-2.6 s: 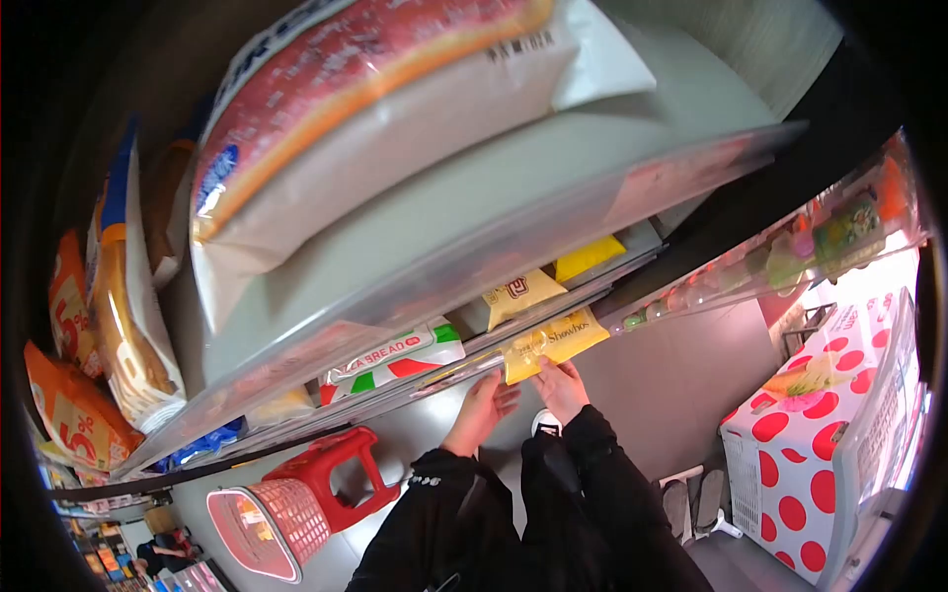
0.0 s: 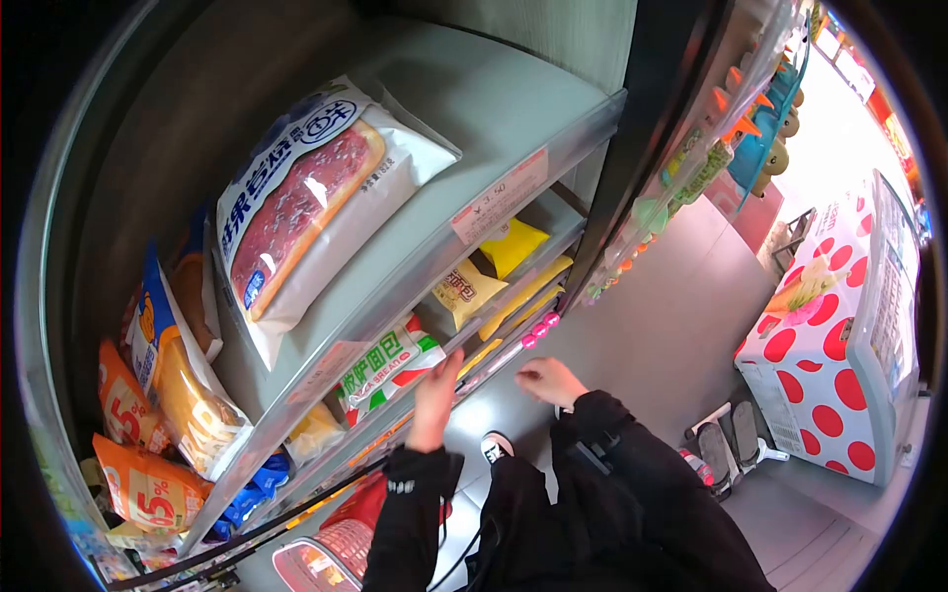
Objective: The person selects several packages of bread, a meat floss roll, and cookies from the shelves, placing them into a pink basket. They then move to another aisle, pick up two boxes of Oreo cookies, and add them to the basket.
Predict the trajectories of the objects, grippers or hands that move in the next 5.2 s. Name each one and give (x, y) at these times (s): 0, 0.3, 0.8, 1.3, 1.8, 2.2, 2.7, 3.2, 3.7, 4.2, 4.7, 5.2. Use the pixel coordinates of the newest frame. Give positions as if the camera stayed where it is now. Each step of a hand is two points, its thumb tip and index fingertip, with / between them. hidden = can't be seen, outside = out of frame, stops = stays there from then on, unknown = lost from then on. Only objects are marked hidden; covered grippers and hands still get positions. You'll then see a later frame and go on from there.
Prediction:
yellow Showhos bread pack: hidden hidden (471, 383) (519, 428) (511, 361) (507, 300) (511, 304) (525, 294) stops
yellow Showhos bread pack: hidden hidden hidden hidden hidden hidden hidden hidden hidden (532, 327) (552, 353) (551, 415)
left hand: (454, 355)/(452, 338) (443, 447)/(447, 435) (420, 437)/(429, 430) (483, 456)/(494, 446) (456, 380)/(464, 361) (407, 325)/(414, 306) (456, 321)/(449, 307) (459, 396)/(459, 385) (453, 437)/(456, 427) (464, 379)/(475, 376) (513, 376)/(526, 370) (512, 457)/(517, 435)
right hand: (519, 376)/(520, 377) (470, 362)/(475, 369) (481, 384)/(477, 376) (557, 453)/(547, 442) (551, 385)/(540, 367) (527, 286)/(520, 281) (535, 278)/(531, 288) (530, 334)/(531, 331) (529, 314)/(528, 315) (537, 337)/(532, 328) (576, 386)/(568, 375) (587, 466)/(576, 450)

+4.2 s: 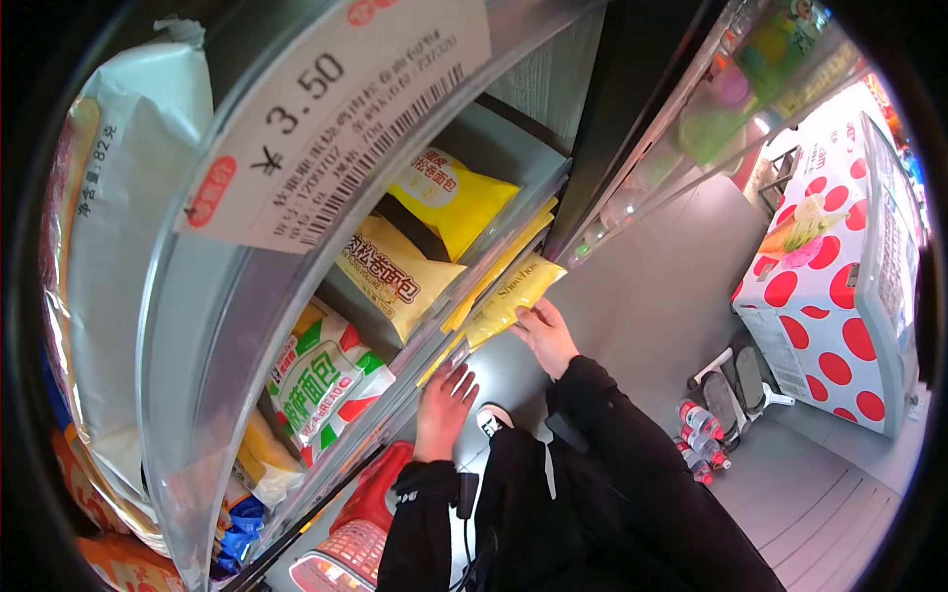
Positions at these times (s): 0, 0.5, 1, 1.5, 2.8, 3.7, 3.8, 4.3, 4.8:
yellow Showhos bread pack: (512, 299) (541, 329) (549, 411) (414, 434) hidden hidden hidden hidden hidden
yellow Showhos bread pack: hidden hidden hidden hidden hidden (503, 439) (495, 456) (402, 430) (391, 400)
left hand: (441, 371)/(454, 364) (498, 362)/(512, 351) (509, 465)/(511, 436) (379, 471)/(376, 441) (397, 470)/(394, 454) (464, 456)/(485, 444) (458, 481)/(474, 460) (352, 452)/(360, 424) (352, 428)/(345, 409)
right hand: (520, 311)/(513, 300) (574, 367)/(563, 353) (598, 468)/(583, 449) (450, 462)/(437, 441) (461, 331)/(471, 315) (568, 463)/(568, 454) (567, 484)/(565, 474) (462, 418)/(463, 402) (394, 379)/(390, 375)

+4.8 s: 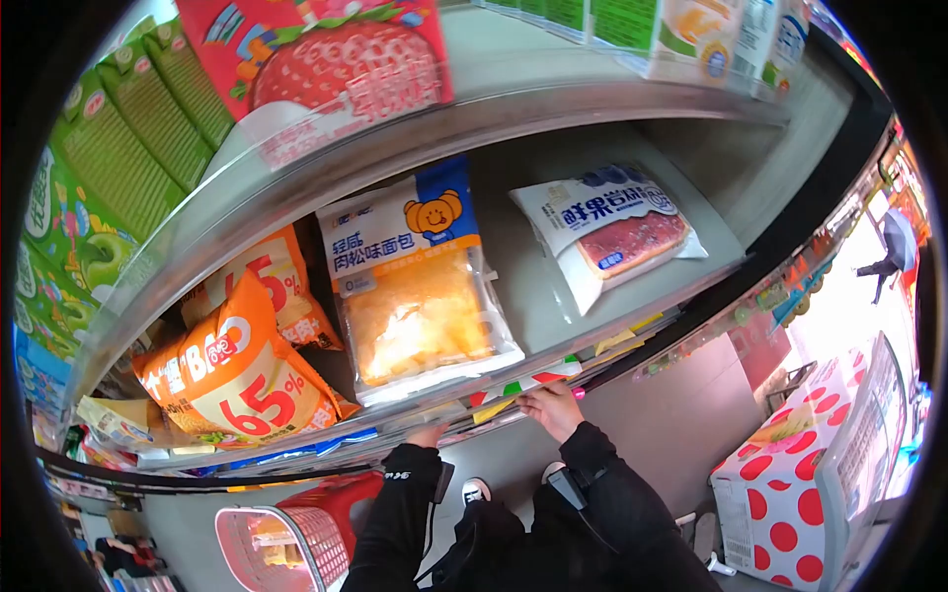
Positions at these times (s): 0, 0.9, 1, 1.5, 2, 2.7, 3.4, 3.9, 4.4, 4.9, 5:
yellow Showhos bread pack: (496, 407) hidden hidden hidden (523, 395) (518, 389) stops
orange toast slice pack: hidden hidden hidden hidden hidden hidden (452, 416) (452, 416) (463, 415) (471, 459) (469, 477)
left hand: (434, 418)/(435, 402) (459, 410)/(458, 398) (460, 416)/(460, 404) (471, 409)/(471, 400) (485, 394)/(487, 390) (432, 441)/(437, 427) (404, 512)/(409, 502) (414, 511)/(419, 502) (427, 504)/(432, 495) (436, 476)/(453, 469) (431, 493)/(448, 483)
right hand: (529, 387)/(523, 385) (534, 387)/(529, 388) (534, 389)/(529, 391) (538, 395)/(536, 401) (542, 387)/(537, 390) (530, 431)/(527, 435) (477, 413)/(490, 396) (480, 402)/(482, 401) (491, 399)/(488, 390) (510, 458)/(510, 455) (515, 473)/(513, 467)

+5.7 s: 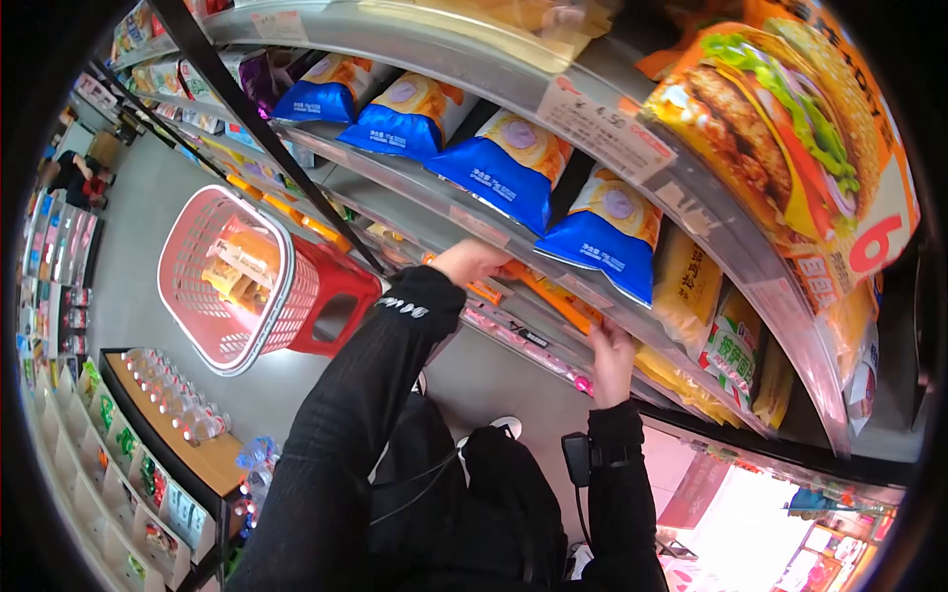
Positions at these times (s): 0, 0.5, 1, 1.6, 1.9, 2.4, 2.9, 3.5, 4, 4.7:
orange toast slice pack: (554, 296) (567, 277) (579, 260) (579, 260) (579, 260) (579, 260) hidden hidden hidden hidden
orange toast slice pack: hidden hidden (547, 293) (573, 293) (569, 322) (534, 385) (546, 288) (563, 287) (557, 275) (557, 275)
left hand: (520, 256)/(530, 251) (540, 248)/(546, 237) (451, 362)/(455, 344) (432, 376)/(436, 366) (471, 360)/(476, 354) (500, 372)/(515, 377) (515, 279)/(514, 269) (530, 271)/(528, 247) (425, 349)/(433, 334) (416, 331)/(424, 324)
right hand: (591, 327)/(593, 311) (578, 325)/(592, 304) (556, 326)/(565, 316) (593, 311)/(591, 314) (596, 345)/(595, 332) (582, 424)/(583, 413) (597, 340)/(602, 333) (586, 340)/(610, 319) (503, 301)/(517, 297) (518, 293)/(515, 286)

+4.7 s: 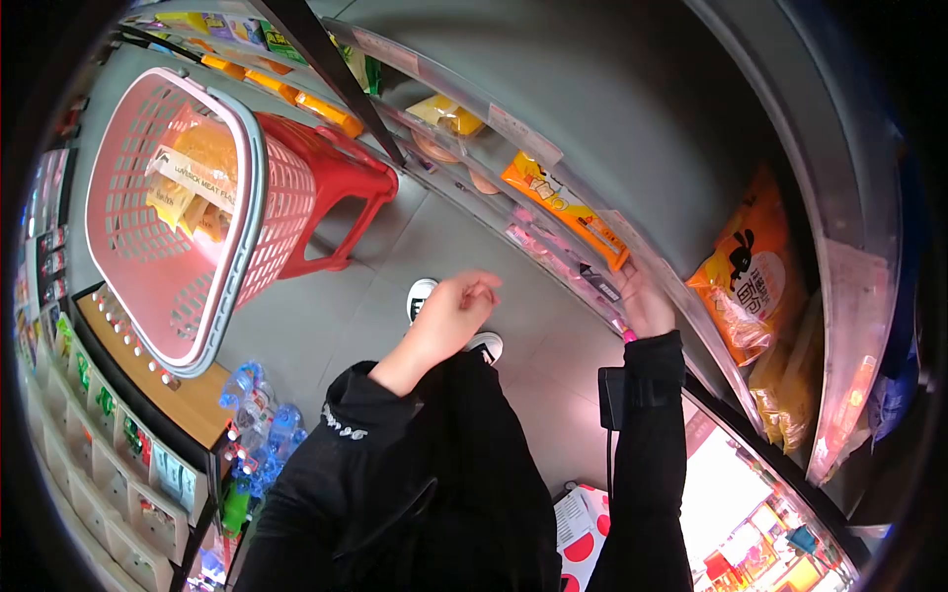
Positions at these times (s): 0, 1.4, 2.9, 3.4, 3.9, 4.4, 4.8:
orange toast slice pack: (564, 210) (621, 140) (649, 105) (649, 105) hidden hidden hidden
orange toast slice pack: hidden hidden hidden (573, 225) (549, 338) (623, 201) (630, 174)
left hand: (485, 297)/(497, 284) (554, 68)/(560, 63) (470, 312)/(490, 297) (470, 239)/(477, 228) (483, 311)/(497, 295) (534, 102)/(545, 66) (540, 79)/(563, 53)
right hand: (636, 255)/(629, 240) (740, 252)/(733, 237) (604, 249)/(610, 240) (638, 265)/(639, 249) (589, 424)/(599, 420) (715, 328)/(732, 316) (708, 284)/(744, 273)

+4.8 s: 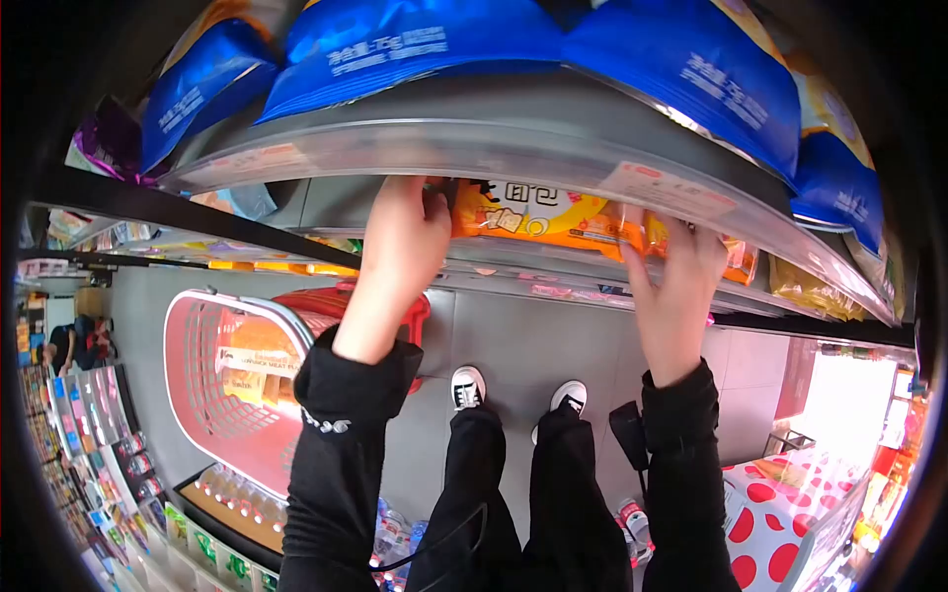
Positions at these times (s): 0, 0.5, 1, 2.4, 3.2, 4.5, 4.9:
small pale yellow cake packet: (416, 246) (416, 246) (419, 254) (335, 194) stops
left hand: (436, 200)/(438, 171) (414, 328)/(408, 302) (390, 322)/(411, 315) (389, 408)/(386, 377) (347, 539)/(362, 508) (243, 555)/(247, 533) (166, 471)/(172, 458)
right hand: (640, 249)/(659, 220) (465, 288)/(473, 270) (440, 265)/(449, 268) (434, 359)/(428, 335) (613, 567)/(617, 539) outside (244, 446)/(260, 422)

